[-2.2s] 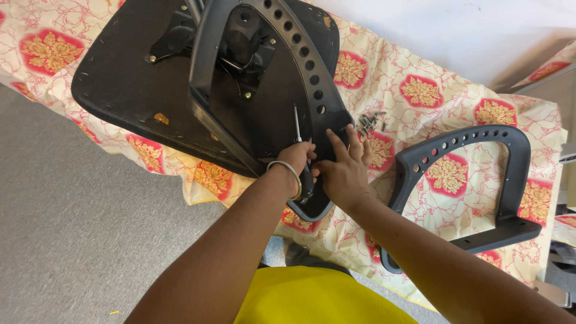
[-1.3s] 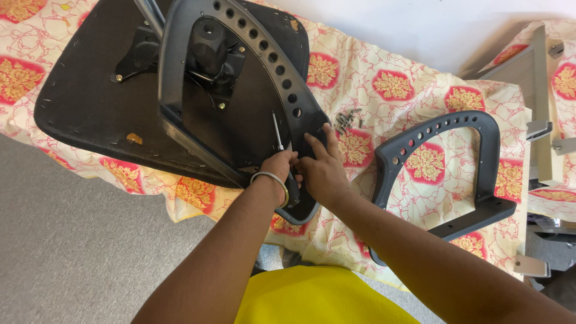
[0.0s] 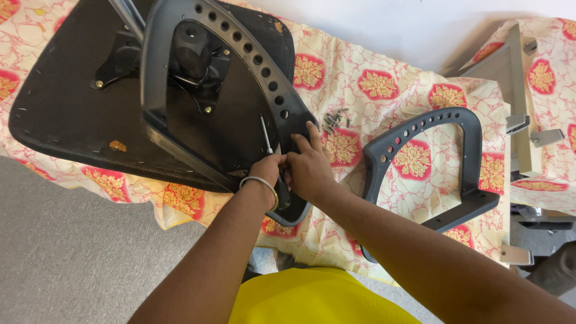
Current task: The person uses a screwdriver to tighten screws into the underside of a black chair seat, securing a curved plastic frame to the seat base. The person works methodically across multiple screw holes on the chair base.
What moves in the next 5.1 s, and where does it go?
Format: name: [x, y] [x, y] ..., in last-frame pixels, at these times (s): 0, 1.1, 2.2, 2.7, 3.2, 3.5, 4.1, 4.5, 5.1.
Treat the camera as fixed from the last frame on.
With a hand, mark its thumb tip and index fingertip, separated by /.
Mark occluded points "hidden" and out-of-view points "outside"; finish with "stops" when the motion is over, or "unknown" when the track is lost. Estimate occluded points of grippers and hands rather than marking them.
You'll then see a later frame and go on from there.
black-handled screwdriver: [272, 157] [263, 156] [334, 199] [322, 212] [323, 212] [319, 211] [318, 208] [318, 208] [317, 191]
left hand: [284, 155]/[290, 161] [279, 148]/[281, 156] [291, 171]/[282, 163] [283, 171]/[283, 164] stops
right hand: [291, 178]/[286, 165] [296, 168]/[285, 158] [349, 225]/[343, 205] [340, 236]/[331, 219] [340, 236]/[330, 219] [337, 234]/[327, 218] [334, 230]/[324, 215] [334, 231]/[326, 212] [334, 215]/[323, 192]

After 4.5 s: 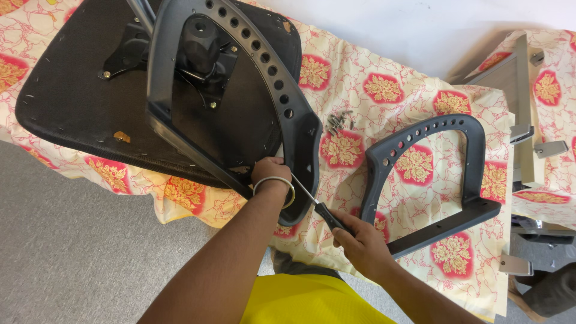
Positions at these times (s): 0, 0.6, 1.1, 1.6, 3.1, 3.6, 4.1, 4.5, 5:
black-handled screwdriver: [320, 208] [322, 191] [319, 177] [312, 199] [321, 182] [324, 181] [321, 189] [315, 191] [303, 192]
left hand: [283, 170]/[284, 163] [283, 169]/[284, 161] [285, 169]/[286, 165] [286, 167]/[286, 164] [288, 169]/[285, 164] [294, 171]/[285, 166] [301, 171]/[306, 178] [298, 172]/[300, 170] [300, 170]/[304, 174]
right hand: [336, 231]/[328, 212] [338, 215]/[328, 192] [325, 188]/[327, 168] [316, 219]/[318, 201] [334, 200]/[345, 173] [335, 192]/[351, 166] [332, 212]/[333, 181] [323, 202]/[328, 187] [320, 223]/[305, 204]

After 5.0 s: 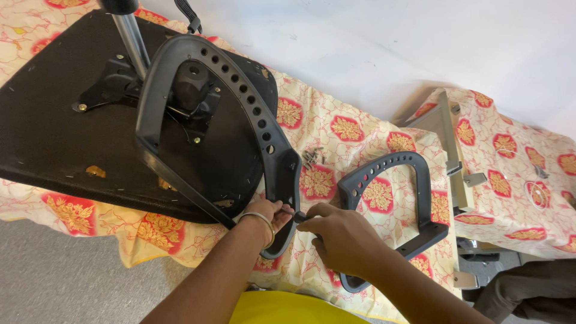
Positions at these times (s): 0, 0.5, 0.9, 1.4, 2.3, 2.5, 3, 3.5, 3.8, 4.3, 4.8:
black-handled screwdriver: [300, 217] [304, 212] [304, 222] [302, 221] [310, 217] [312, 216] [318, 218] [312, 216] [310, 218] [315, 219] [315, 214]
left hand: [279, 201]/[283, 205] [279, 201]/[284, 210] [279, 203]/[284, 210] [282, 205]/[287, 209] [271, 208]/[270, 200] [271, 205]/[270, 203] [271, 206]/[270, 205] stops
right hand: [318, 244]/[302, 228] [316, 227]/[307, 214] [310, 235]/[302, 221] [317, 250]/[302, 223] [329, 238]/[311, 217] [330, 233]/[314, 215] [336, 216]/[318, 212] [335, 241]/[306, 217] [324, 230]/[310, 217] [335, 233]/[323, 218] [327, 223]/[312, 213]

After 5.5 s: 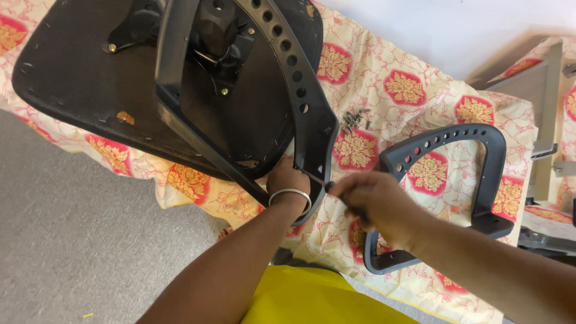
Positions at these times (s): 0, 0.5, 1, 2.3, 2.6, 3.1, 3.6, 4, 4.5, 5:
black-handled screwdriver: [331, 188] [330, 185] [337, 181] [336, 175] [339, 177] [339, 172] [337, 176] [336, 182] [331, 181] [321, 182]
right hand: [346, 205]/[333, 192] [355, 221]/[328, 201] [355, 180]/[349, 170] [329, 192]/[340, 166] [357, 196]/[349, 184] [358, 192]/[366, 161] [353, 195]/[367, 170] [360, 205]/[343, 194] [344, 206]/[343, 178] [346, 207]/[324, 179]

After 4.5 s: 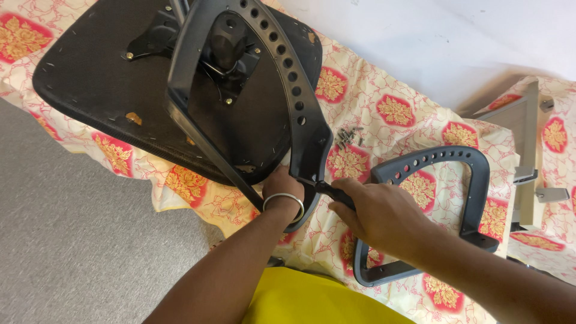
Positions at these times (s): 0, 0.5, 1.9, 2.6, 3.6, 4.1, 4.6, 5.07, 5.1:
black-handled screwdriver: [325, 188] [315, 191] [303, 188] [309, 189] [323, 198] [311, 193] [319, 195] [309, 192] [309, 192]
right hand: [336, 210]/[336, 186] [337, 215]/[318, 188] [321, 221]/[311, 200] [333, 213]/[317, 193] [339, 214]/[329, 190] [328, 213]/[313, 195] [339, 213]/[325, 190] [331, 214]/[311, 190] [328, 212]/[309, 191]

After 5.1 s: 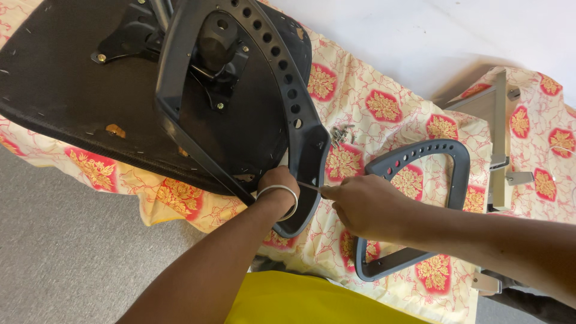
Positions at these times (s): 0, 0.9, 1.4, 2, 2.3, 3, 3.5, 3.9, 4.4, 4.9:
black-handled screwdriver: [321, 190] [327, 187] [338, 184] [333, 189] [333, 190] [332, 188] [331, 194] [333, 191] [342, 196] [374, 178]
left hand: [290, 183]/[285, 180] [292, 185]/[287, 181] [293, 184]/[288, 180] [293, 185]/[287, 181] [291, 183]/[287, 179] [291, 183]/[287, 179] [291, 180]/[287, 178] [291, 171]/[290, 169] [304, 176]/[300, 172] [295, 158]/[285, 164]
right hand: [343, 209]/[320, 189] [352, 210]/[326, 185] [350, 187]/[341, 183] [353, 205]/[334, 184] [350, 203]/[338, 188] [345, 177]/[336, 183] [343, 199]/[332, 189] [348, 189]/[340, 170] [370, 210]/[358, 182] [411, 181]/[402, 171]

